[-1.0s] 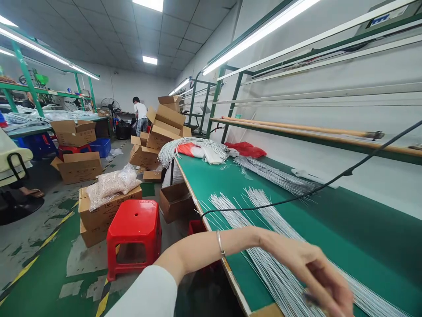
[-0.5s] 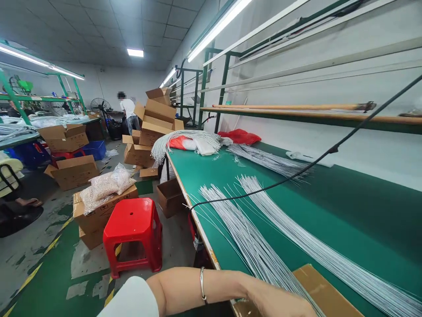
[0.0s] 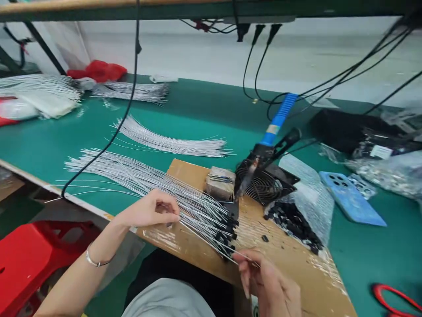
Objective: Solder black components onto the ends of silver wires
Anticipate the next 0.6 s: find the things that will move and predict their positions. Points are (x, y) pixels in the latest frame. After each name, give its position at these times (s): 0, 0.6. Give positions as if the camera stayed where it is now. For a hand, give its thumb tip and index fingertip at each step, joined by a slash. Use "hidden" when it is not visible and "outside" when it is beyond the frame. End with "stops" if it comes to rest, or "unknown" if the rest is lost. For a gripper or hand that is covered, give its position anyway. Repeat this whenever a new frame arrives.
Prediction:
silver wire pair: (165, 214) (168, 204)

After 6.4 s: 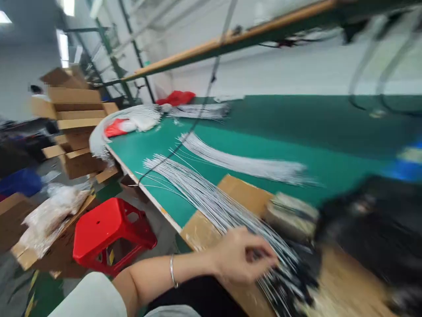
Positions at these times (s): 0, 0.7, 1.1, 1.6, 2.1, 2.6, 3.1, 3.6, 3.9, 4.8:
silver wire pair: hidden (225, 215) (225, 209) (226, 206) (227, 202) (229, 202) (228, 202) (231, 201) stops
left hand: (281, 269)/(272, 270) (281, 261)/(269, 263) (288, 266)/(282, 275) (295, 270)/(287, 278) (292, 261)/(285, 270) (295, 262)/(286, 271) (295, 266)/(284, 276) (298, 264)/(291, 276) (295, 262)/(288, 273) (293, 258)/(292, 269)

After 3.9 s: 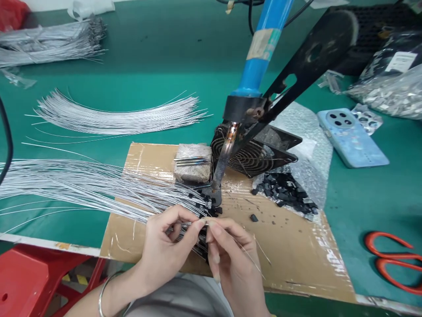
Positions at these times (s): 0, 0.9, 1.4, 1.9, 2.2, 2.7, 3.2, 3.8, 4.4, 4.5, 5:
small black component: (254, 217) (254, 217) (254, 217) (254, 217) (254, 217) (254, 217) (236, 217) (207, 218) (207, 218) (207, 217) (207, 207)
thin solder wire: (246, 253) (246, 251) (248, 249) (246, 252) (266, 255) (291, 258) (275, 239) (250, 248) (250, 247) (245, 243) (241, 224)
left hand: (199, 220)/(197, 232) (197, 218)/(198, 229) (197, 222)/(199, 232) (196, 219)/(200, 229) (194, 215)/(196, 225) (192, 216)/(196, 222) (192, 213)/(195, 221) (202, 218)/(206, 226) (203, 216)/(205, 227) (202, 215)/(205, 226) (202, 208)/(204, 216)
right hand: (213, 224)/(205, 230) (210, 224)/(205, 226) (213, 224)/(206, 230) (213, 225)/(206, 226) (241, 224)/(221, 220) (254, 217)/(255, 219) (240, 215)/(240, 210) (213, 214)/(208, 209) (212, 216)/(208, 210) (215, 215)/(208, 209) (246, 217)/(248, 244)

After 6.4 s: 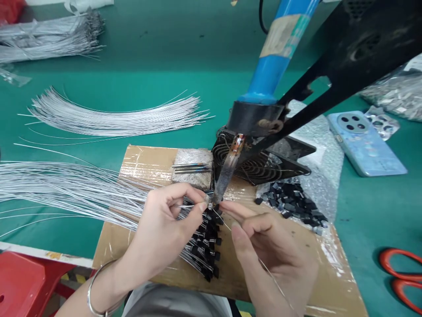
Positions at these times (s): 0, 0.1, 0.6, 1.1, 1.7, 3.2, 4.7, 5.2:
silver wire pair: (123, 199) (122, 199) (121, 199) (119, 200) (119, 200) (118, 200) (115, 202) (115, 202)
right hand: (232, 221)/(237, 243) (234, 221)/(239, 244) (233, 224)/(239, 244) (233, 223)/(240, 247) (233, 222)/(237, 245) (228, 223)/(232, 244) (225, 223)/(228, 240) (223, 225)/(227, 239)

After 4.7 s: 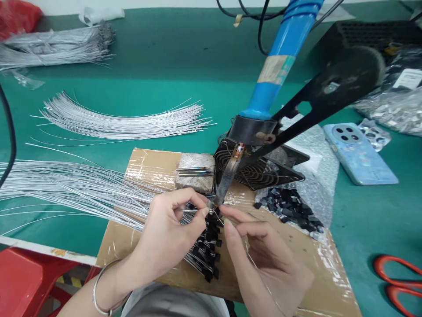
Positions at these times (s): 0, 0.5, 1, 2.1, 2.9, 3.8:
right hand: (226, 224)/(229, 240) (225, 225)/(228, 239) (224, 224)/(227, 238) (224, 224)/(227, 237) (223, 223)/(225, 234) (223, 224)/(224, 232)

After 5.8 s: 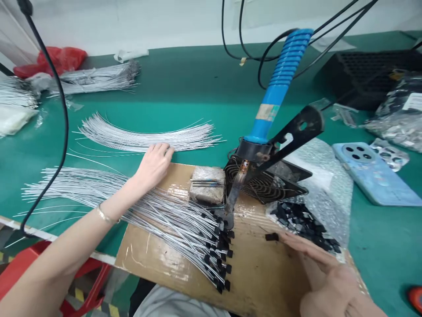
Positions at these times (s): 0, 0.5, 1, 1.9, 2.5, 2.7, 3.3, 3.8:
thin solder wire: hidden hidden hidden (252, 280) (250, 278) (269, 274) (261, 276) (261, 273)
silver wire pair: hidden (152, 143) (139, 187) (147, 204) (145, 205) (143, 209) stops
left hand: (169, 157)/(174, 157) (165, 140)/(166, 143) (163, 201)/(156, 207) (191, 234)/(183, 241) (213, 249)/(214, 260) (211, 241)/(207, 252) (214, 236)/(208, 246) (213, 237)/(207, 248)

